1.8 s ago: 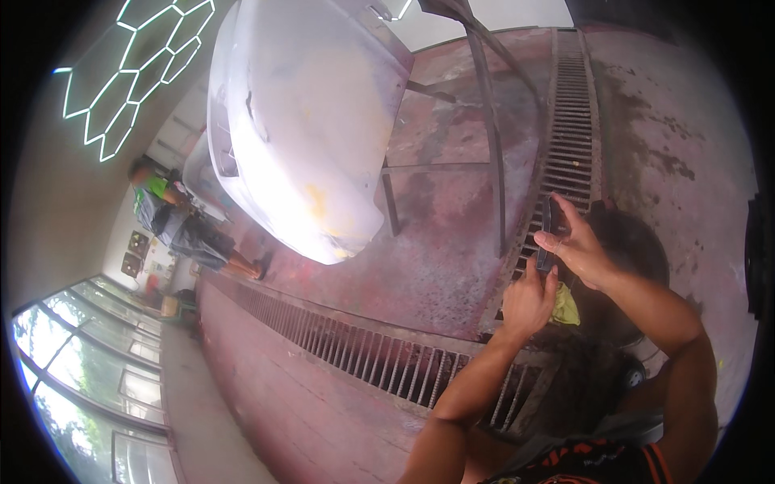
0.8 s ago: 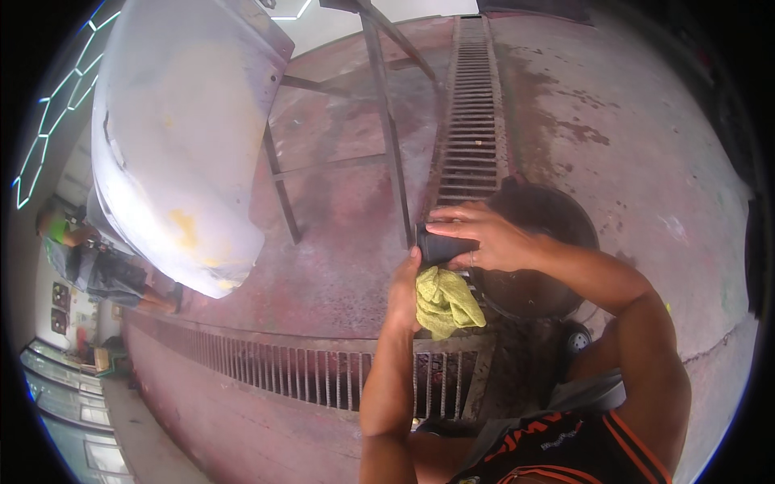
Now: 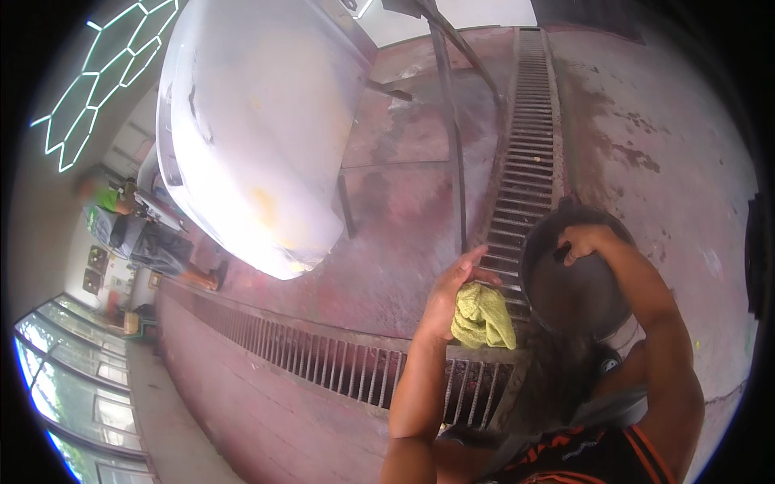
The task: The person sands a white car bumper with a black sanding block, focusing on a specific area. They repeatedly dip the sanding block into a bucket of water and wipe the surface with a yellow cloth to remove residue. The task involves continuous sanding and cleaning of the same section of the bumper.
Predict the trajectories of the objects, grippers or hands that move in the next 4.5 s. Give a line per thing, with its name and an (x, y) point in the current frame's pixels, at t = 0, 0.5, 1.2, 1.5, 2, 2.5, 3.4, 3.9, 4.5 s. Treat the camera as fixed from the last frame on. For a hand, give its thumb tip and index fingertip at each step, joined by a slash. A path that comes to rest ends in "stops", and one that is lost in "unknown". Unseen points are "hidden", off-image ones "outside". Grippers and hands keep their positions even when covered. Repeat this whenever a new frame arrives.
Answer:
black sanding block: (562, 252) (568, 265) (281, 166) (266, 174) (297, 202) (273, 170) (291, 204) (254, 137) (251, 176)
yellow cloth: (482, 316) (385, 301) (381, 324) (381, 323) (383, 323) (378, 332) stops
left hand: (469, 257)/(484, 246) (316, 284)/(328, 241) (310, 301)/(326, 255) (313, 302)/(325, 249) (315, 304)/(327, 251) (321, 313)/(329, 245) (326, 317)/(328, 245) (331, 319)/(331, 245) (327, 313)/(330, 247)
right hand: (571, 265)/(563, 247) (571, 275)/(569, 262) (308, 211)/(256, 205) (301, 205)/(246, 201) (311, 218)/(263, 198) (296, 197)/(254, 165) (296, 220)/(264, 192) (277, 180)/(251, 136) (283, 206)/(240, 179)

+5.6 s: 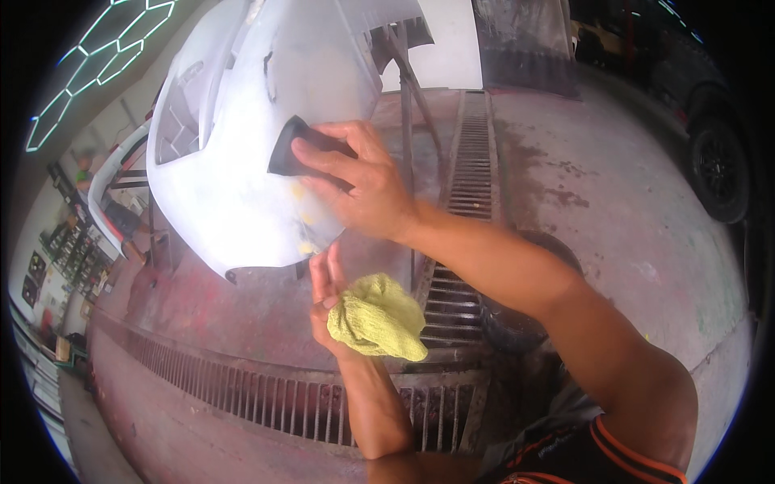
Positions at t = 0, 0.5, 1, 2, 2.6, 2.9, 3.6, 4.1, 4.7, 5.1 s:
black sanding block: (300, 149) (328, 189) (264, 182) (276, 133) (293, 140) (386, 178) (299, 139) (314, 158) (358, 151) (350, 220)
left hand: (318, 298)/(327, 246) (335, 292)/(335, 237) (330, 296)/(326, 234) (325, 296)/(329, 241) (322, 295)/(329, 244) (324, 295)/(325, 243) (325, 299)/(326, 243) (325, 296)/(323, 243) (326, 297)/(323, 246) (331, 296)/(332, 244)
right hand: (313, 188)/(295, 149) (326, 218)/(300, 195) (286, 219)/(251, 197) (281, 170)/(265, 125) (308, 180)/(295, 143) (379, 199)/(379, 164) (304, 186)/(294, 139) (309, 192)/(301, 150) (353, 180)/(353, 136) (344, 243)/(323, 221)

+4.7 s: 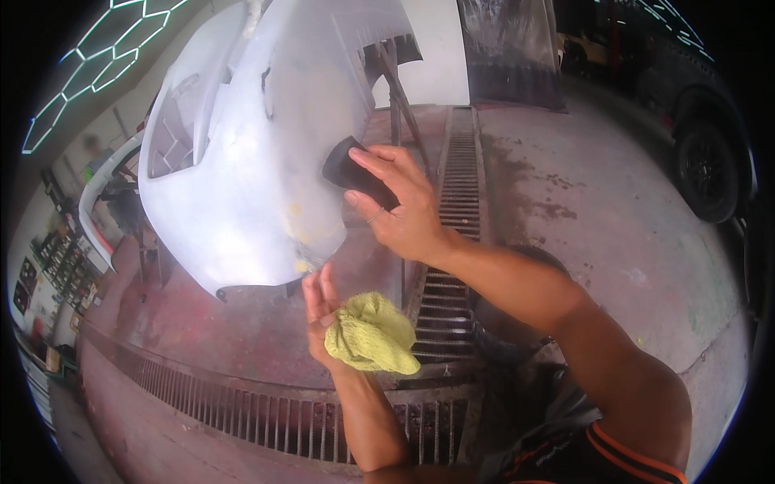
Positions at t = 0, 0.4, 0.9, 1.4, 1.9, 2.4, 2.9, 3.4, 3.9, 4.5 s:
black sanding block: (354, 171) (345, 241) (290, 211) (289, 214) (292, 220) (332, 228) (386, 192) (319, 241) (319, 242) (333, 250)
yellow cloth: (372, 334) (374, 334) (376, 334) (368, 332) (368, 335) (388, 324) (378, 332) (375, 331) (371, 332) (368, 331)
left hand: (322, 318)/(318, 266) (328, 317)/(327, 264) (328, 315)/(325, 263) (319, 317)/(323, 267) (326, 315)/(326, 261) (347, 306)/(341, 253) (334, 312)/(333, 259) (330, 310)/(330, 259) (324, 310)/(327, 259) (320, 313)/(325, 262)
right hand: (349, 200)/(349, 155) (339, 264)/(319, 241) (310, 242)/(281, 218) (310, 245)/(282, 220) (316, 252)/(289, 229) (349, 243)/(310, 237) (389, 222)/(371, 197) (343, 250)/(308, 250) (344, 252)/(310, 249) (345, 259)/(313, 260)

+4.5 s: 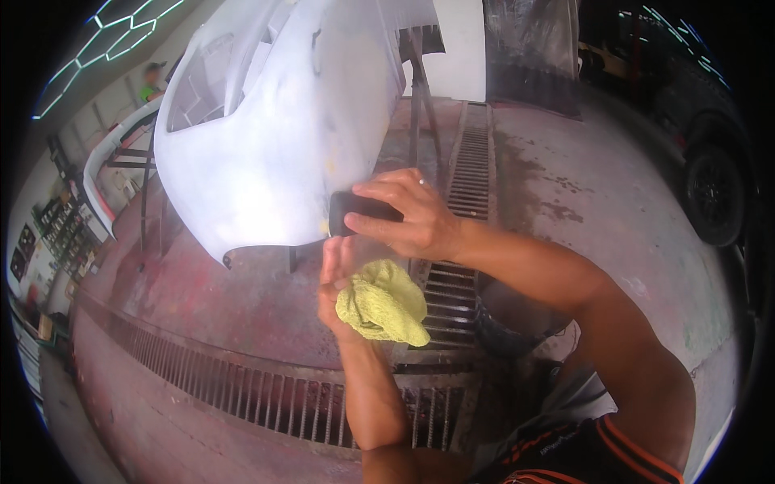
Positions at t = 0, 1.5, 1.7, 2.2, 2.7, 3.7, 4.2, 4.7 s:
black sanding block: (357, 214) (317, 225) (378, 210) (339, 204) (344, 205) (333, 214) (344, 147) (341, 219)
left hand: (336, 278)/(344, 229) (345, 278)/(350, 216) (338, 275)/(349, 225) (339, 274)/(347, 223) (341, 277)/(353, 225) (341, 268)/(351, 220) (331, 285)/(334, 227) (319, 279)/(337, 220)
right hand: (366, 226)/(337, 220) (346, 244)/(310, 240) (395, 222)/(364, 216) (367, 220)/(327, 220) (369, 207)/(326, 212) (354, 219)/(315, 220) (363, 176)/(332, 155) (366, 217)/(325, 225)

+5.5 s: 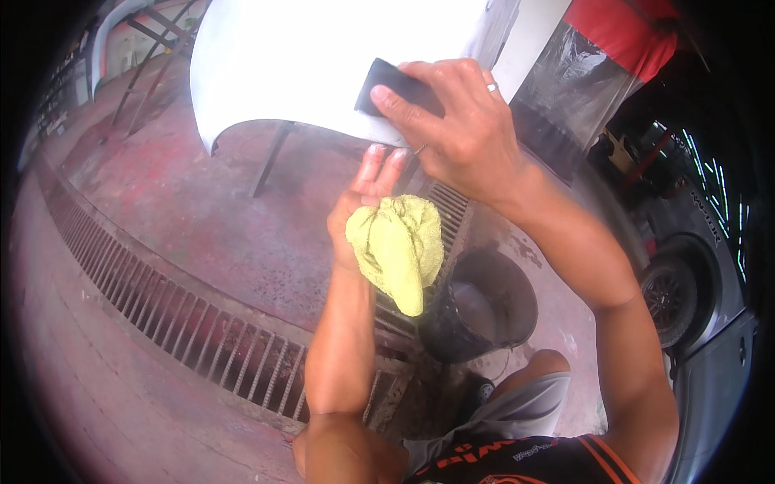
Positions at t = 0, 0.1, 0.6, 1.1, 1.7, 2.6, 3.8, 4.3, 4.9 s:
black sanding block: (390, 92) (391, 97) (406, 44) (326, 115) (400, 51) (399, 114) (417, 54) (425, 73) (440, 68)
yellow cloth: (396, 249) (394, 246) (392, 245) (387, 244) (399, 246) (390, 253) (386, 248) (377, 250) (370, 252)
left hand: (355, 196)/(382, 143) (358, 197)/(382, 147) (350, 195)/(383, 148) (352, 195)/(390, 150) (359, 194)/(394, 145) (350, 200)/(383, 154) (341, 195)/(378, 147) (345, 198)/(367, 155) (332, 206)/(353, 158)
right hand: (400, 129)/(379, 108) (402, 135)/(382, 112) (414, 97)/(386, 66) (355, 147)/(320, 121) (417, 83)/(394, 49) (419, 121)/(391, 88) (423, 93)/(409, 64) (431, 108)/(417, 75) (446, 97)/(434, 64)

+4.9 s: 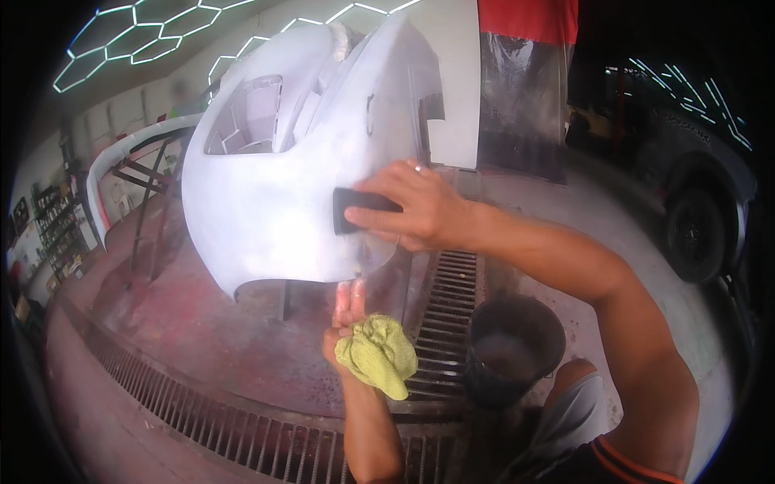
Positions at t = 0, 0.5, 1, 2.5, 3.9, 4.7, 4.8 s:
black sanding block: (361, 211) (333, 258) (304, 262) (351, 205) (338, 273) (340, 277) (343, 218)
left hand: (335, 332)/(343, 283) (335, 324)/(349, 277) (346, 318)/(361, 269) (347, 328)/(352, 271) (340, 326)/(344, 276) (330, 328)/(336, 278) (332, 334)/(338, 276)
right hand: (378, 226)/(353, 215) (357, 254)/(329, 244) (328, 253)/(305, 241) (376, 225)/(342, 205) (359, 271)/(334, 264) (362, 272)/(336, 266) (363, 252)/(341, 241)

